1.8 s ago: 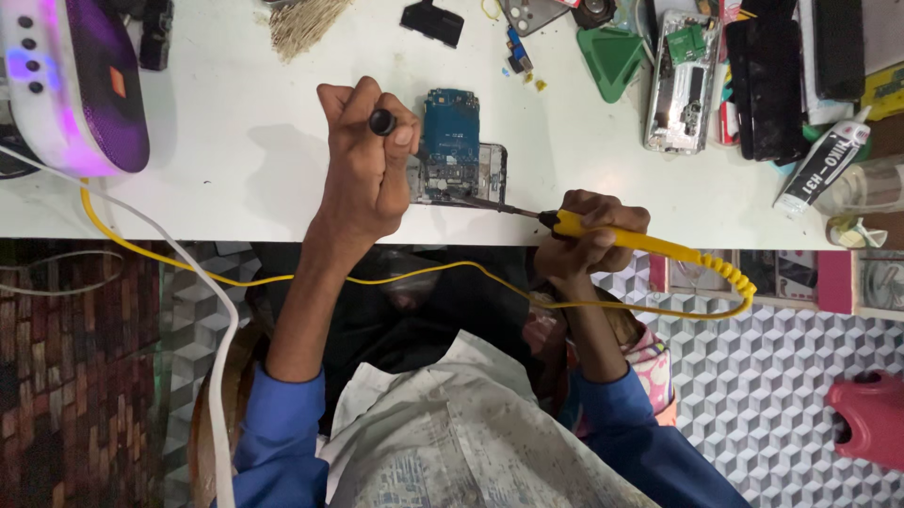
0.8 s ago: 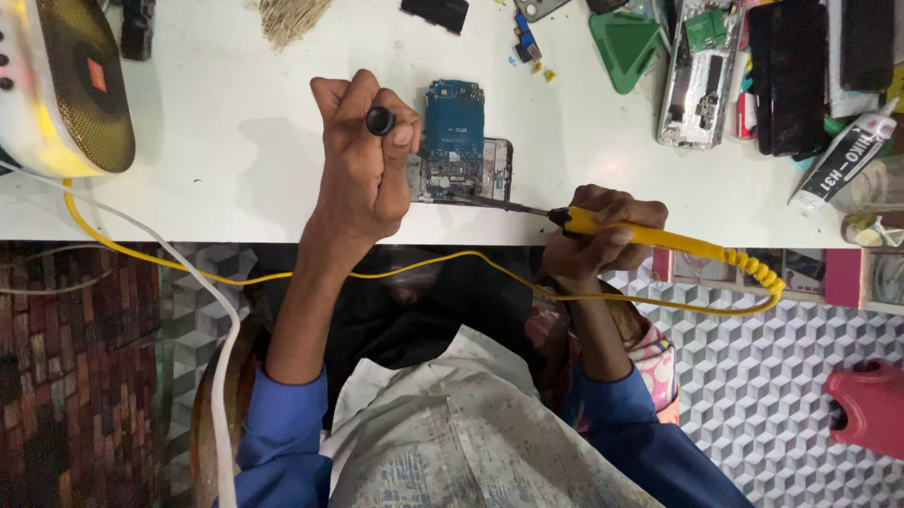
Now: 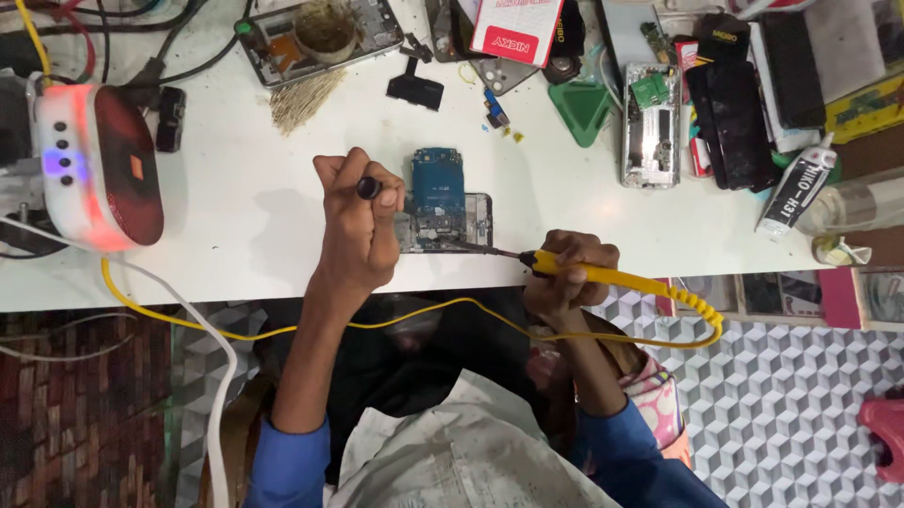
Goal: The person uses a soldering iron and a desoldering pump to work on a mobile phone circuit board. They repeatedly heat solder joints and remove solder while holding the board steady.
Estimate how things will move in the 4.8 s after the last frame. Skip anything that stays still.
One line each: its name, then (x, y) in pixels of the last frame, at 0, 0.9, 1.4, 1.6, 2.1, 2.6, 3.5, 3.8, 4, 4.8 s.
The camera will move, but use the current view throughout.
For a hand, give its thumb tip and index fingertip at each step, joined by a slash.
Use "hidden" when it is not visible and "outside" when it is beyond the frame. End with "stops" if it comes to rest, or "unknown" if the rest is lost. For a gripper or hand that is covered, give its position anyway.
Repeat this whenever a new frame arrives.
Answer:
yellow soldering iron: (547, 262) (629, 250) (603, 248) (600, 240) (600, 246) (592, 247) (582, 240) (565, 281) (561, 282) (589, 239)
right hand: (577, 276)/(573, 266) (668, 273)/(649, 254) (653, 240)/(630, 245) (652, 234)/(631, 237) (656, 241)/(621, 244) (651, 240)/(613, 246) (628, 231)/(604, 240) (588, 300)/(590, 281) (592, 286)/(590, 279) (638, 224)/(615, 230)

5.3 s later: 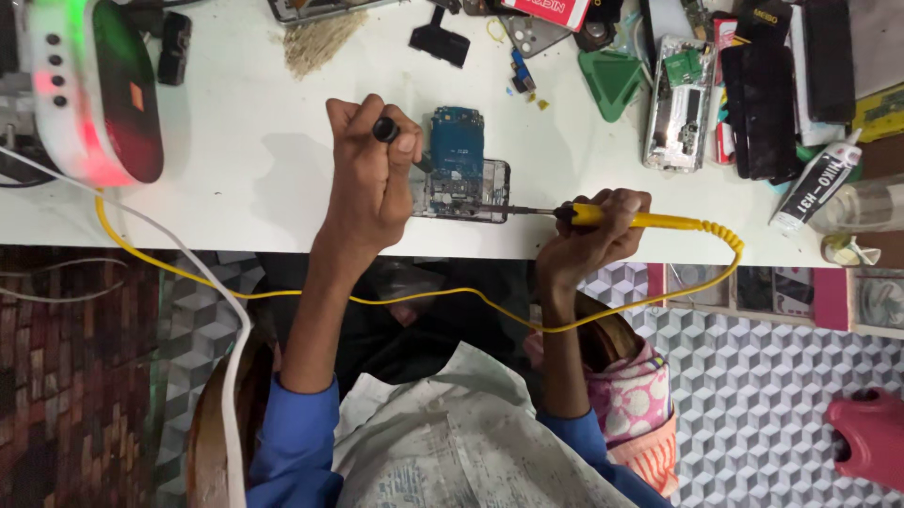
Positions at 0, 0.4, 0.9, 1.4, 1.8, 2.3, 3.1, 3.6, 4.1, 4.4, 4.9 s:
yellow soldering iron: (586, 214) (582, 213) (578, 213) (582, 219) (589, 221) (595, 225) (595, 225) (609, 217) (599, 222) (597, 225) (598, 230)
right hand: (639, 201)/(611, 208) (634, 199)/(606, 207) (625, 192)/(603, 205) (606, 214)/(608, 209) (627, 217)/(615, 214) (636, 222)/(621, 216) (633, 230)/(621, 221) (662, 206)/(629, 217) (646, 205)/(618, 215) (650, 210)/(620, 224) (651, 222)/(618, 227)

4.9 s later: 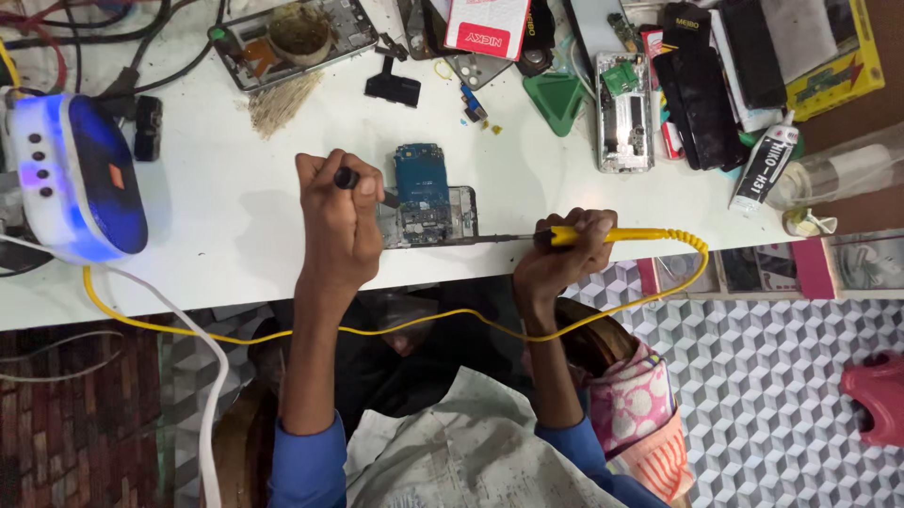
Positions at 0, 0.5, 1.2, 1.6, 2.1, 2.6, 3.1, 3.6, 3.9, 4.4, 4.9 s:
right hand: (610, 222)/(582, 231) (604, 220)/(578, 229) (597, 219)/(577, 226) (599, 222)/(580, 227) (603, 221)/(583, 227) (595, 212)/(572, 224) (591, 221)/(571, 228) (599, 227)/(577, 237) (599, 232)/(587, 234) stops

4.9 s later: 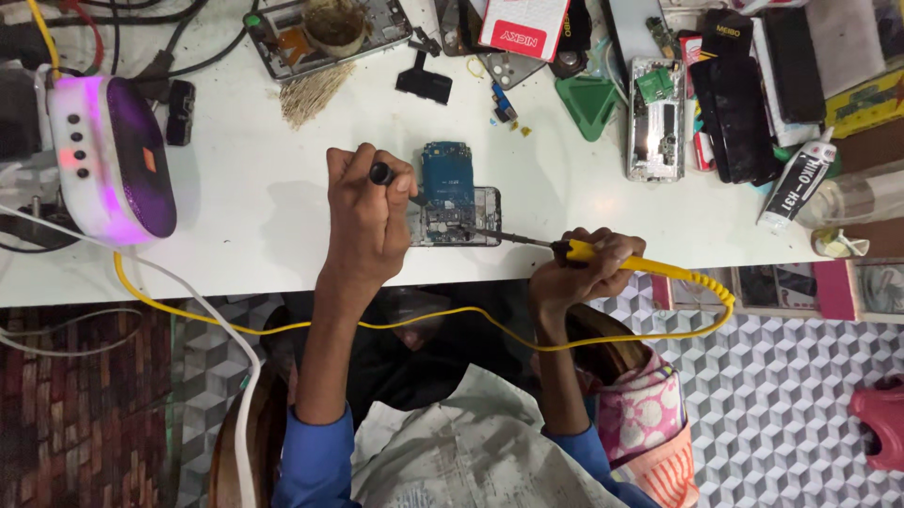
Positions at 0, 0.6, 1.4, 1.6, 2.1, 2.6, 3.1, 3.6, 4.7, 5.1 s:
yellow soldering iron: (581, 251) (576, 256) (551, 209) (555, 224) (617, 242) (596, 232) (580, 234) (547, 230) (602, 236) (595, 234)
right hand: (627, 248)/(606, 248) (624, 253)/(606, 254) (559, 181)/(553, 191) (566, 207)/(564, 213) (667, 239)/(640, 235) (640, 227)/(627, 219) (623, 228)/(611, 219) (571, 217)/(572, 224) (647, 228)/(627, 223) (638, 224)/(616, 219)

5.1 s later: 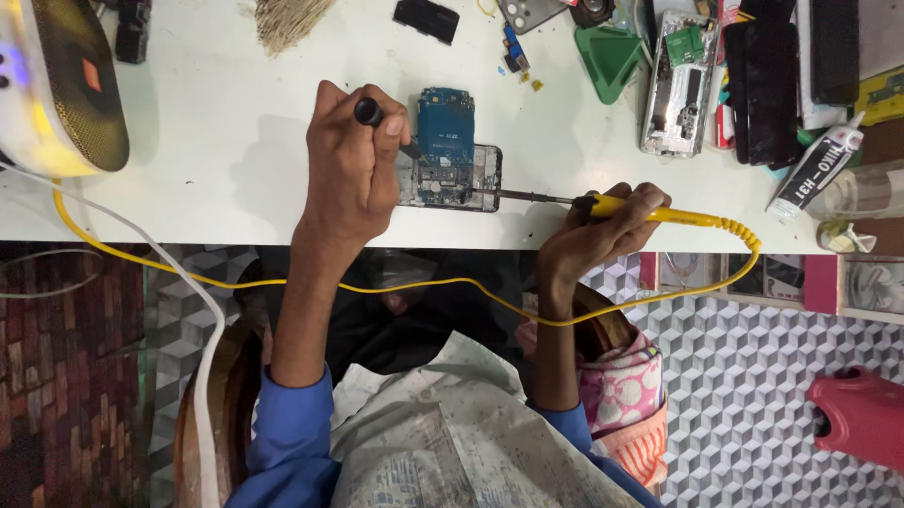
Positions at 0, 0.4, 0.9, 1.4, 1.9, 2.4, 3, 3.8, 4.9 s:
yellow soldering iron: (606, 206) (600, 199) (599, 208) (595, 209) (596, 210) (596, 207) (596, 207) (595, 200) outside
black-handled hand tool: (374, 119) (377, 115) (379, 120) (378, 121) (378, 120) (379, 117) (393, 126) (393, 134) (372, 152)
left hand: (396, 109)/(399, 137) (395, 109)/(399, 137) (402, 112)/(400, 135) (401, 112)/(397, 137) (401, 115)/(397, 138) (403, 115)/(399, 144) (418, 122)/(411, 143) (424, 139)/(423, 146) (381, 120)/(372, 138)
right hand: (656, 199)/(630, 192) (648, 190)/(624, 188) (636, 200)/(626, 191) (635, 197)/(613, 204) (641, 206)/(611, 207) (639, 203)/(607, 210) (636, 199)/(608, 208) (640, 191)/(606, 201) outside

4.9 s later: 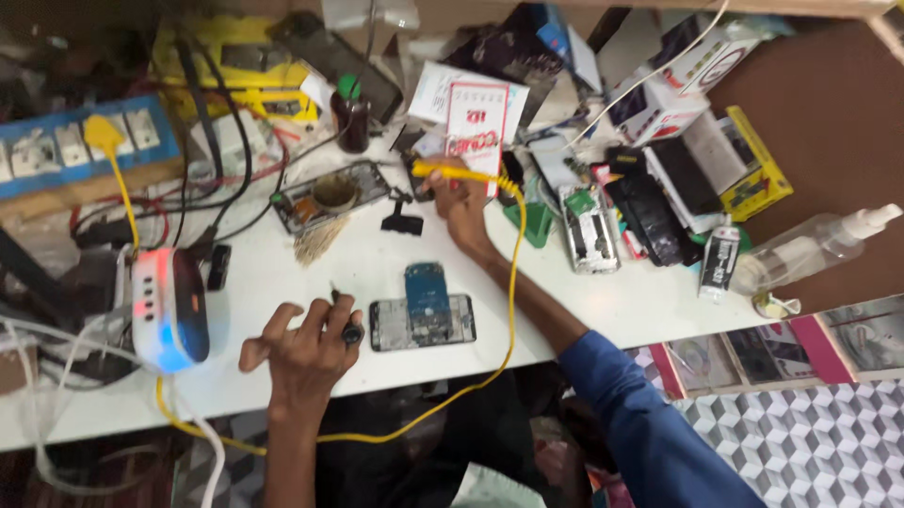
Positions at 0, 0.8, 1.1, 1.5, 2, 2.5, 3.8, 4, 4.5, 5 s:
yellow soldering iron: (427, 169) (400, 186) (392, 183) (396, 185) (386, 195) (528, 238) (533, 325) stops
black-handled hand tool: (349, 325) (360, 346) (370, 345) (368, 341) (364, 330) (339, 317) (361, 287) (367, 298) stops
left hand: (353, 303)/(348, 315) (368, 333)/(367, 328) (373, 327)/(365, 330) (369, 318)/(361, 319) (364, 315)/(358, 317) (357, 308)/(353, 323) (381, 289)/(378, 301) (380, 293)/(375, 288) (382, 295)/(381, 302) (382, 298)/(383, 306)
right hand: (433, 164)/(425, 159) (403, 194)/(393, 181) (394, 193)/(388, 179) (402, 192)/(396, 178) (391, 203)/(382, 190) (553, 236)/(531, 230) (566, 307)/(551, 318) stops

